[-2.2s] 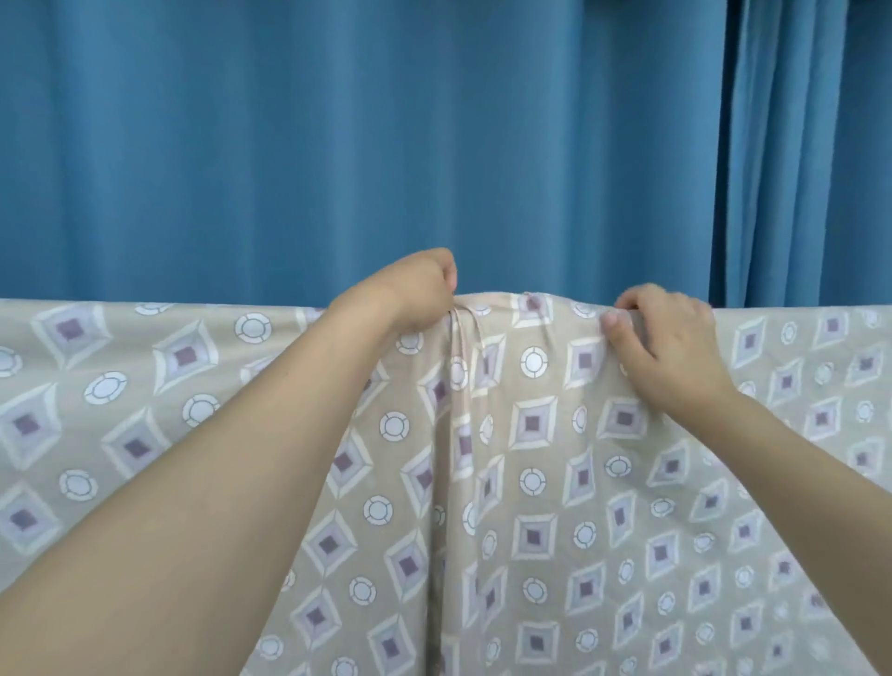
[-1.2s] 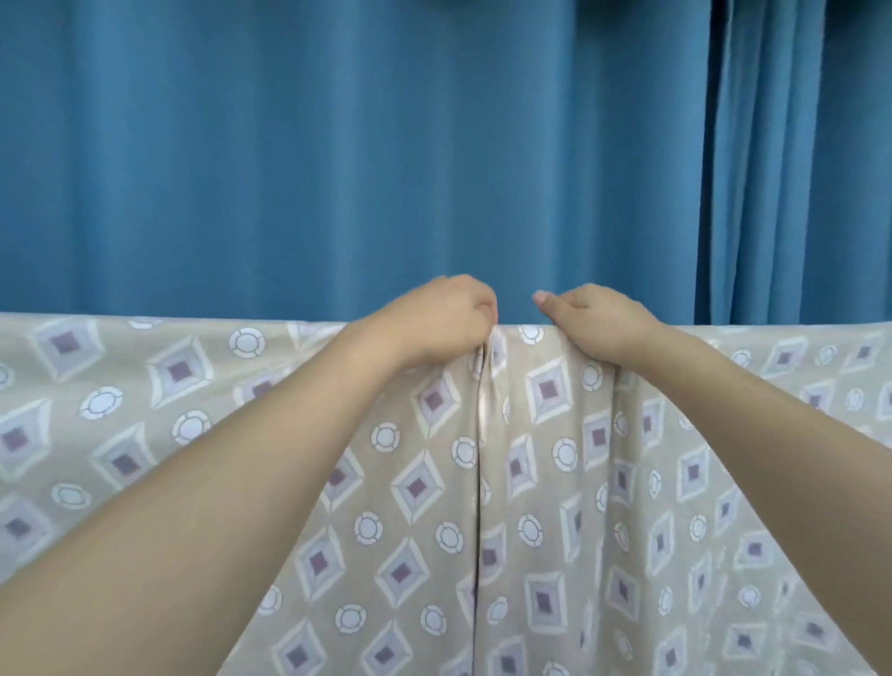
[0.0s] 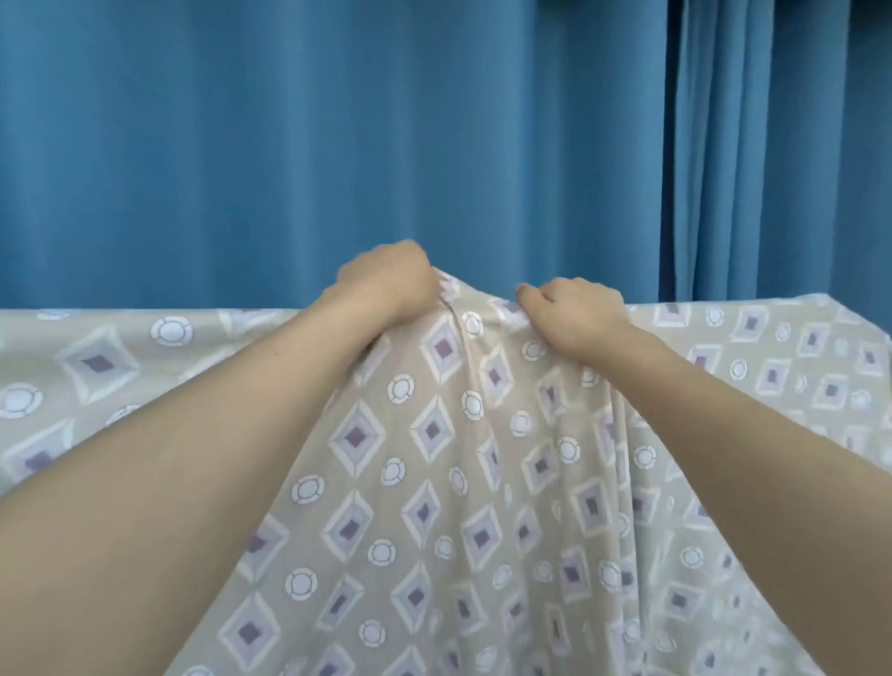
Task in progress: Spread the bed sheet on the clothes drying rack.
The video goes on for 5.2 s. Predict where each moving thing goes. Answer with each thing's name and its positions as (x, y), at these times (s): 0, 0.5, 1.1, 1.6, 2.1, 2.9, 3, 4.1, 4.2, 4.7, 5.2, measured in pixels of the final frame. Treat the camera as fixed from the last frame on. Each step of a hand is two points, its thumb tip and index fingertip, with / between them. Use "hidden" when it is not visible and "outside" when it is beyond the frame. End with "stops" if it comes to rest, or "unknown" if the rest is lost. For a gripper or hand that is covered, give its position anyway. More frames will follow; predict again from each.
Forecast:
beige diamond-patterned bed sheet: (467, 481) (462, 473) (404, 505) (410, 481) (420, 486) (514, 488) (524, 474) (536, 439) (535, 436) (634, 428) (675, 410)
left hand: (417, 279)/(417, 287) (469, 305)/(446, 330) (342, 320)/(309, 341) (439, 302)/(396, 307) (343, 287)/(350, 293) (560, 303)/(543, 307) (552, 294)/(534, 311) (595, 300)/(532, 345) (592, 296)/(539, 337) (674, 300)/(650, 305) (621, 263)/(623, 265)
right hand: (522, 282)/(549, 322) (551, 291)/(570, 320) (501, 285)/(532, 323) (510, 299)/(516, 328) (494, 313)/(480, 320) (598, 276)/(626, 315) (601, 265)/(632, 303) (616, 296)/(648, 311) (648, 280)/(684, 304) (721, 286)/(727, 319) (762, 260)/(766, 276)

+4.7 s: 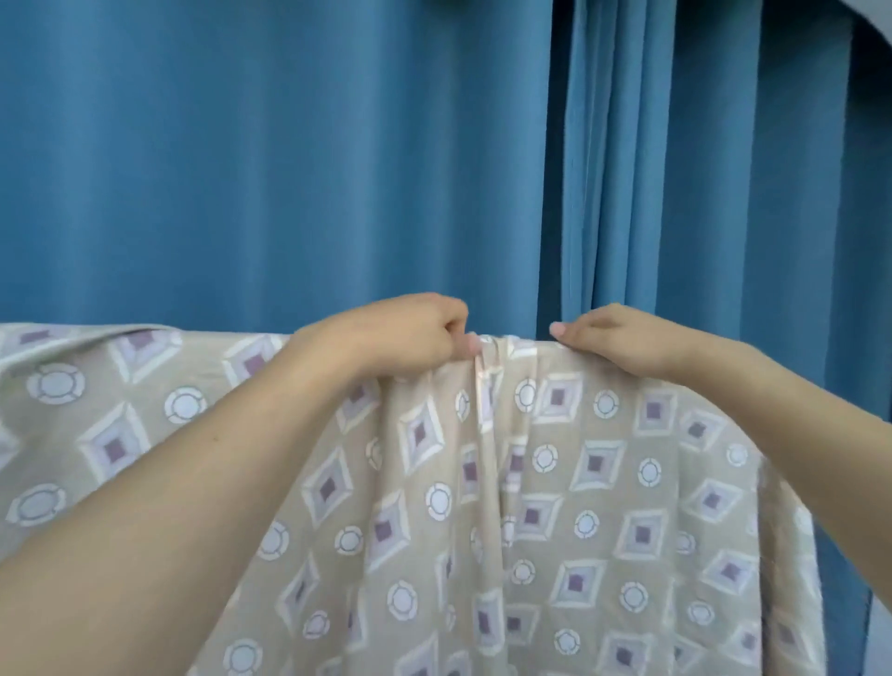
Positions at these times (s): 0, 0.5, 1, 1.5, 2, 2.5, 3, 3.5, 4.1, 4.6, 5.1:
beige diamond-patterned bed sheet: (418, 502) (491, 477) (550, 482) (627, 520) (617, 506) (686, 605) (538, 595) (547, 630) (573, 626) (621, 613) (575, 623)
left hand: (480, 337)/(445, 343) (443, 287)/(442, 290) (590, 331)/(554, 368) (690, 337)/(682, 345) (544, 281)/(536, 283) (734, 368)/(689, 351) outside (637, 665)/(607, 654) outside outside/(701, 627) outside
right hand: (548, 323)/(568, 364) (616, 294)/(623, 314) (676, 322)/(680, 371) (765, 430)/(749, 431) (679, 329)/(681, 339) (787, 442)/(736, 452) outside outside (789, 664)/(766, 632) (794, 609)/(811, 629) outside

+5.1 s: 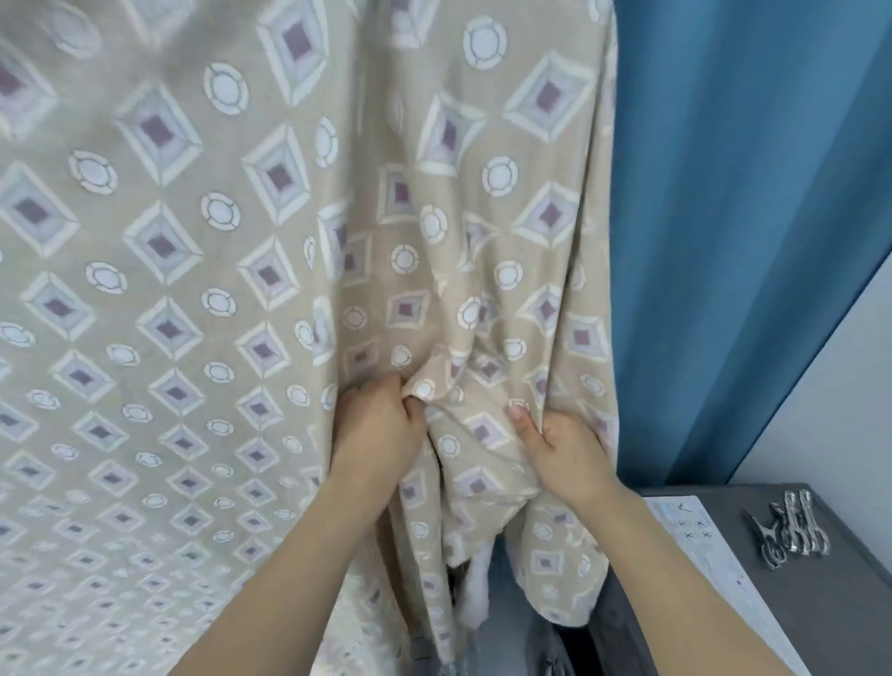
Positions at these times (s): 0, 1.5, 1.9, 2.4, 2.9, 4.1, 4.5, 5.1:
beige diamond-patterned bed sheet: (300, 314) (312, 318) (317, 258) (158, 213) (189, 190) (193, 184) (211, 151) (340, 233)
left hand: (407, 388)/(399, 393) (432, 444)/(417, 444) (305, 54)/outside (306, 99)/(278, 111) outside outside outside outside
right hand: (515, 403)/(520, 452) (508, 367)/(536, 403) outside outside outside outside outside/(509, 7) (535, 198)/(526, 198)

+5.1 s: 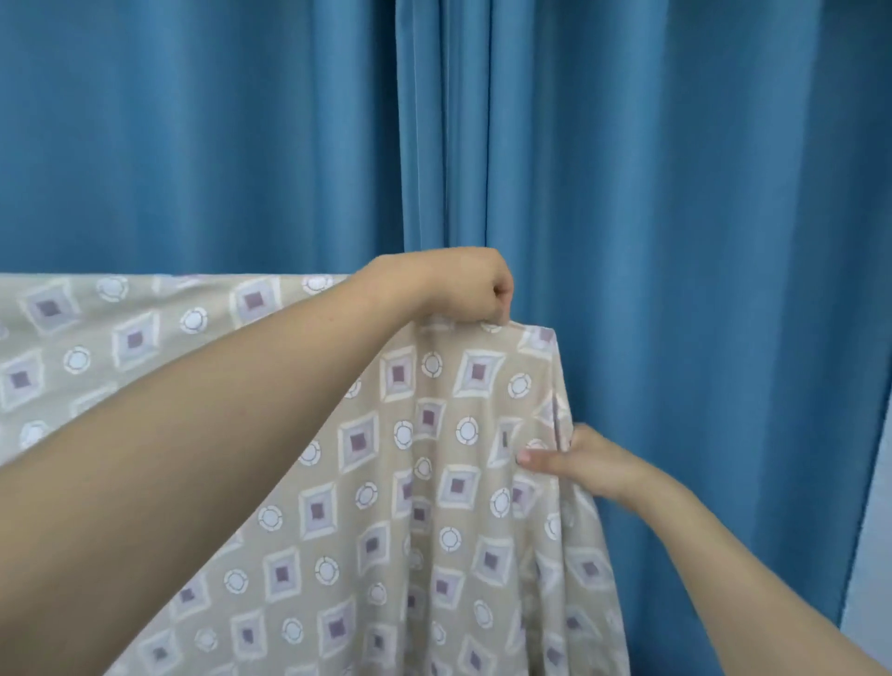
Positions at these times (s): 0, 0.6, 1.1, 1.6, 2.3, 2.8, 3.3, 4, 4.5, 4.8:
beige diamond-patterned bed sheet: (348, 488) (356, 460) (353, 442) (341, 460) (299, 465) (341, 468) (274, 478) (317, 488) (285, 474) (278, 481)
left hand: (498, 312)/(496, 322) (341, 247)/(333, 254) (324, 193)/(330, 196) (460, 278)/(437, 296) (297, 214)/(266, 217) (407, 206)/(422, 223) (353, 249)/(352, 259) (443, 270)/(445, 288) (405, 244)/(408, 261) (407, 251)/(410, 274)
right hand: (516, 455)/(510, 449) (560, 377)/(559, 394) (563, 406)/(555, 398) (524, 421)/(509, 423) (508, 343)/(498, 357) (583, 468)/(538, 451) (516, 428)/(499, 432) (591, 288)/(593, 308) (522, 308)/(517, 327) (538, 311)/(527, 331)

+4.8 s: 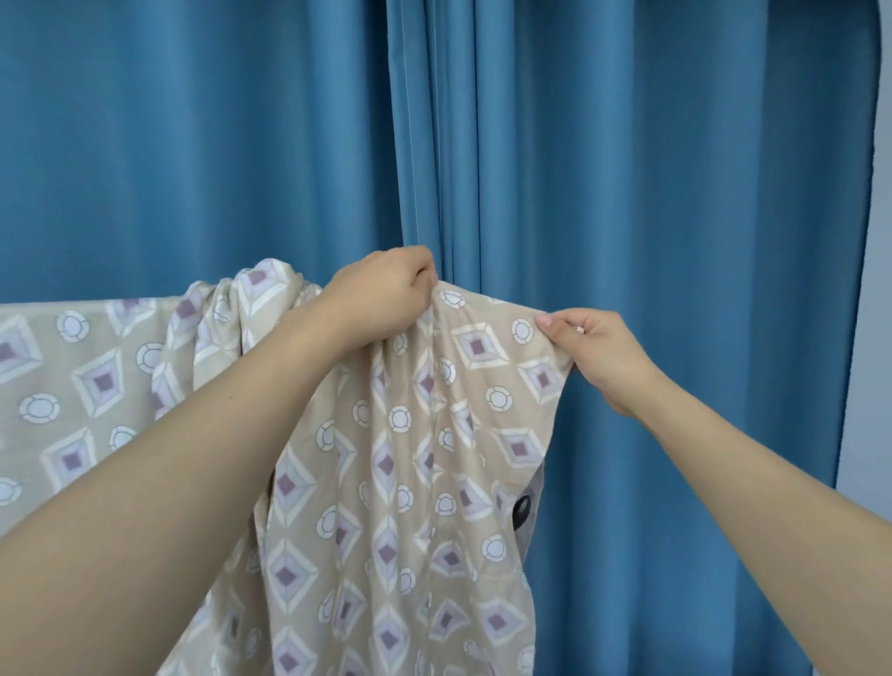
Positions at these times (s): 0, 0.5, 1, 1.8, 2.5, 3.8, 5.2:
beige diamond-patterned bed sheet: (314, 481) (307, 488) (326, 485) (321, 465) (274, 446) (197, 489) (37, 470)
left hand: (421, 268)/(424, 288) (449, 299)/(435, 287) (437, 287)/(420, 291) (409, 274)/(398, 284) (348, 281)/(332, 295) (264, 273)/(266, 273) outside
right hand: (538, 317)/(528, 335) (516, 343)/(515, 343) (580, 338)/(569, 350) (460, 304)/(486, 325) (382, 268)/(409, 292) (311, 269)/(350, 316) (229, 272)/(247, 320)

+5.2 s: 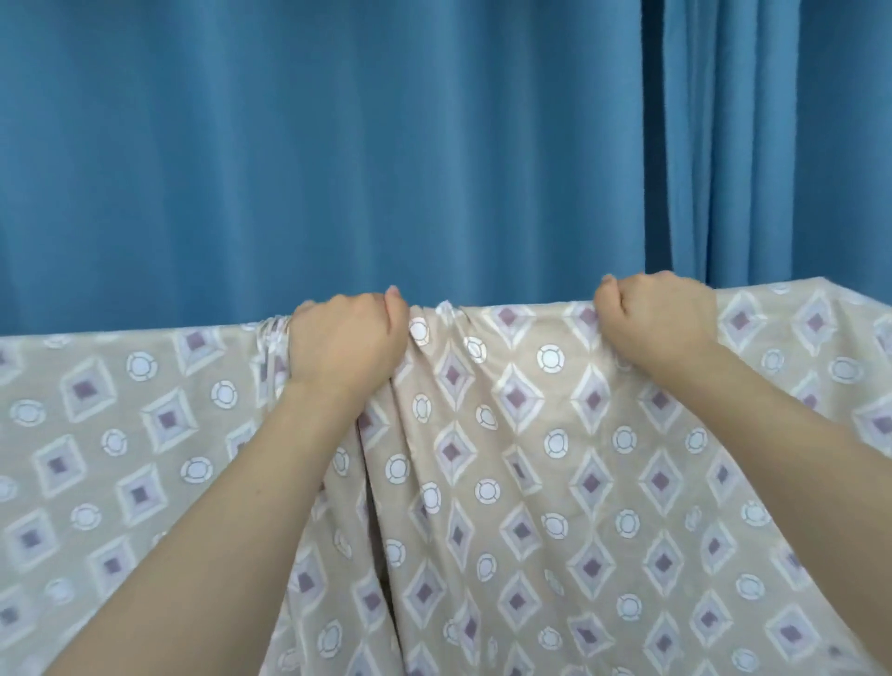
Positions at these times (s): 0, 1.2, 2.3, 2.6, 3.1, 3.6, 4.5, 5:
beige diamond-patterned bed sheet: (446, 488) (384, 515) (229, 524) (224, 532) (233, 533) (234, 526) (25, 523) outside
left hand: (386, 288)/(372, 335) (331, 363)/(330, 378) outside (201, 327)/(223, 313) (111, 333)/(133, 329) (152, 332)/(160, 333) outside/(1, 336) outside
right hand: (615, 271)/(635, 322) (497, 280)/(533, 333) (289, 309)/(353, 339) (276, 339)/(351, 338) (272, 343)/(340, 314) (285, 336)/(354, 337) (22, 304)/(89, 332) (34, 306)/(78, 361)

